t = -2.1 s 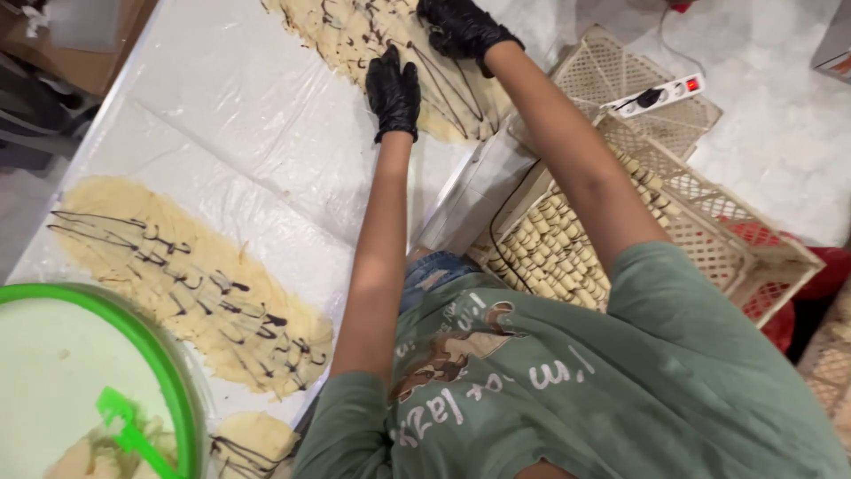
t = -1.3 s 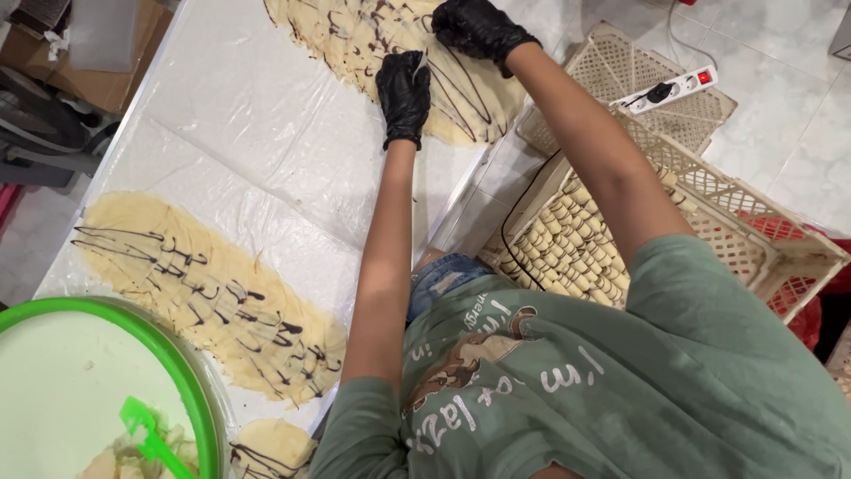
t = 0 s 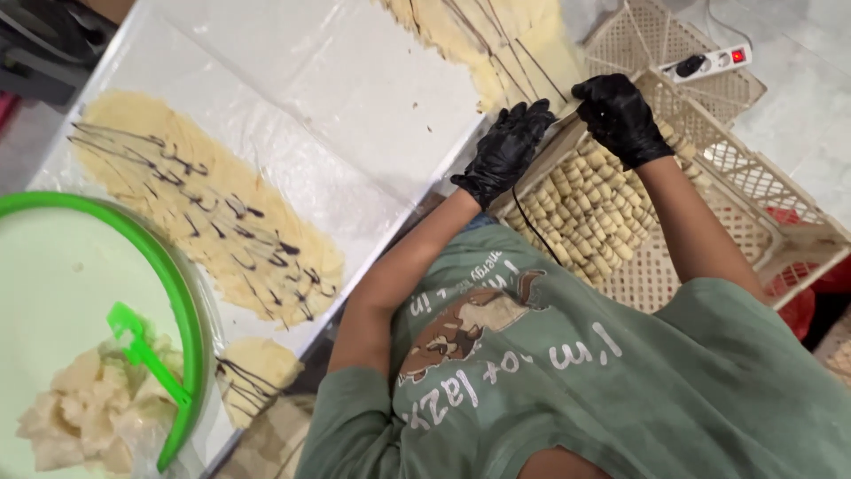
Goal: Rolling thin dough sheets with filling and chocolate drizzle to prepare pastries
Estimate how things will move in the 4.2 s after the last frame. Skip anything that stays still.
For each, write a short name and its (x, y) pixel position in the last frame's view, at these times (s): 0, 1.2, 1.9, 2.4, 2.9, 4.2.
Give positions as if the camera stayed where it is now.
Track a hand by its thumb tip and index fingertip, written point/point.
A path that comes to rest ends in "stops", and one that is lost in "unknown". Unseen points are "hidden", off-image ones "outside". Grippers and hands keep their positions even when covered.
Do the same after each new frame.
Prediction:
thin round dough sheet with chocolate drizzle: (545, 82) (353, 199) (300, 197) (328, 196) (319, 194) (319, 194)
left hand: (533, 135)/(550, 110) (296, 212)/(295, 188) (233, 219)/(228, 199) (341, 263)/(342, 242) (362, 249)/(354, 230) outside
right hand: (579, 102)/(572, 93) (352, 154)/(343, 146) (278, 165)/(278, 160) (361, 209)/(357, 196) (430, 188)/(417, 168) outside

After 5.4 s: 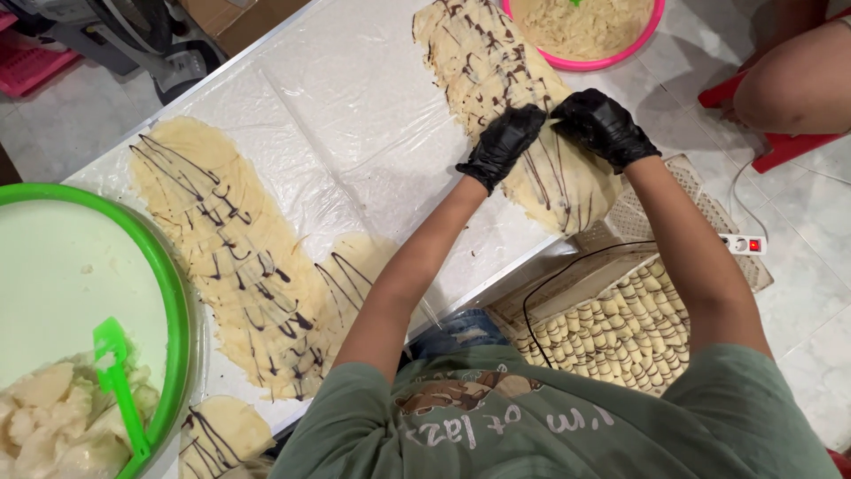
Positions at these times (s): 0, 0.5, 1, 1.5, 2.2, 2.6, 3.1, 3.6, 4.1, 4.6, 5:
thin round dough sheet with chocolate drizzle: (565, 173) (556, 171) (565, 173) (591, 205) (492, 271) (362, 290) (332, 302) (328, 294) (301, 218) (352, 261) (352, 261)
left hand: (515, 117)/(526, 97) (490, 126)/(506, 104) (529, 173)/(539, 158) (578, 242)/(583, 224) (547, 246)/(563, 223) (309, 292)/(332, 264) (257, 325)/(288, 292) (263, 315)/(283, 292) (249, 237)/(234, 217) (365, 332)/(361, 310) (366, 318)/(358, 295)
right hand: (549, 119)/(543, 107) (566, 107)/(562, 98) (578, 150)/(576, 132) (622, 233)/(621, 223) (527, 241)/(523, 225) (416, 255)/(411, 229) (386, 268)/(378, 252) (374, 249)/(367, 240) (355, 213)/(357, 210) (408, 314)/(394, 299) (410, 303)/(402, 292)

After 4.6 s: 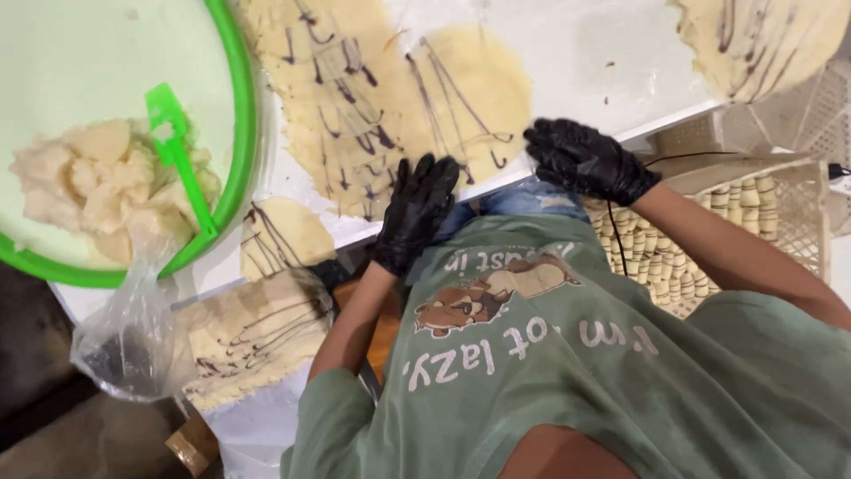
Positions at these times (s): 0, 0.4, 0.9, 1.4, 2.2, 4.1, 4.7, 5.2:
thin round dough sheet with chocolate drizzle: (467, 104) (467, 104) (467, 104) (467, 104) (464, 100) (471, 93) (474, 125) (468, 141)
left hand: (451, 195)/(458, 167) (464, 178)/(462, 148) (460, 173)/(459, 155) (453, 181)/(451, 158) (464, 165)/(457, 139) (404, 81)/(413, 74) (417, 129)/(425, 112) (411, 156)/(415, 129)
right hand: (525, 183)/(516, 161) (525, 171)/(522, 156) (479, 156)/(481, 148) (490, 160)/(492, 142) (499, 122)/(500, 125) (501, 50)/(485, 37) (502, 88)/(487, 78) (502, 106)/(484, 84)

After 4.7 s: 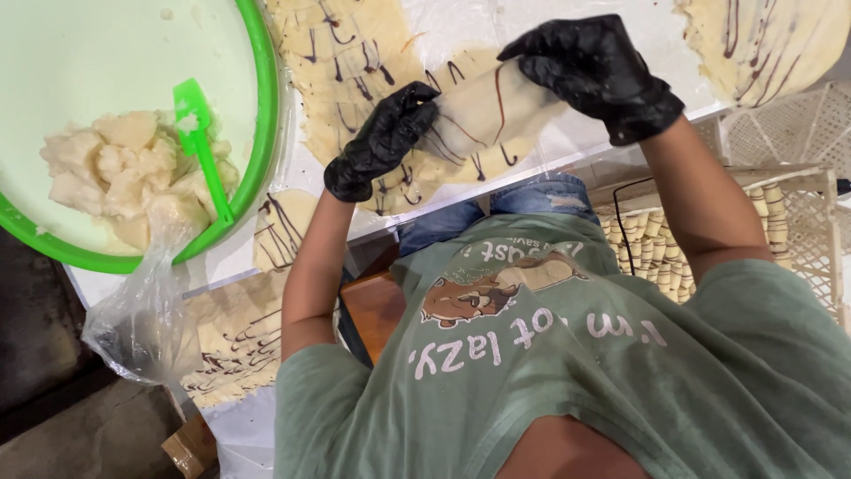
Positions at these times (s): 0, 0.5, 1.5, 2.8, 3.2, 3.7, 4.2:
thin round dough sheet with chocolate drizzle: (488, 109) (482, 127) (472, 103) stops
left hand: (432, 112)/(440, 97) (426, 138)/(430, 112) (446, 172)/(458, 140) outside outside outside outside
right hand: (518, 62)/(504, 54) (517, 84)/(500, 63) (522, 137)/(512, 125) outside outside outside outside

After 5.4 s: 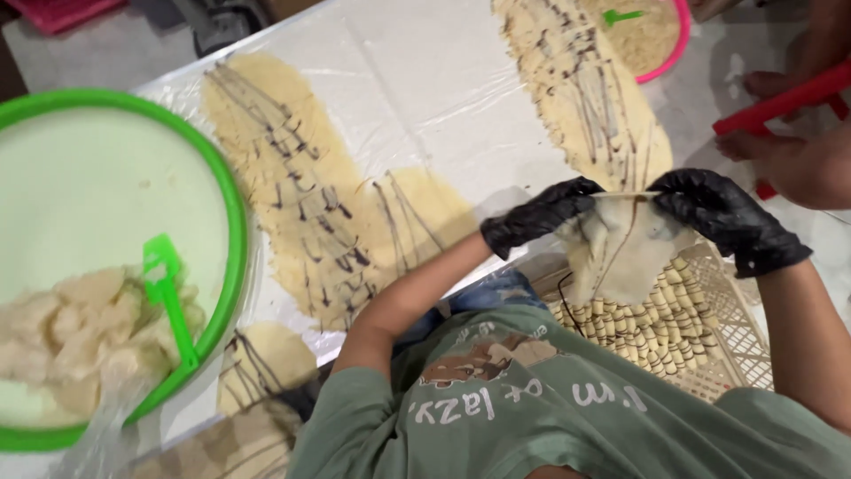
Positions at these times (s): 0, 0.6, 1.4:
thin round dough sheet with chocolate drizzle: (622, 246) (463, 185) (426, 206)
left hand: (590, 211)/(608, 186) (425, 198)/(426, 182) (402, 271)/(402, 249)
right hand: (723, 128)/(741, 127) (500, 152)/(493, 146) (479, 250)/(468, 241)

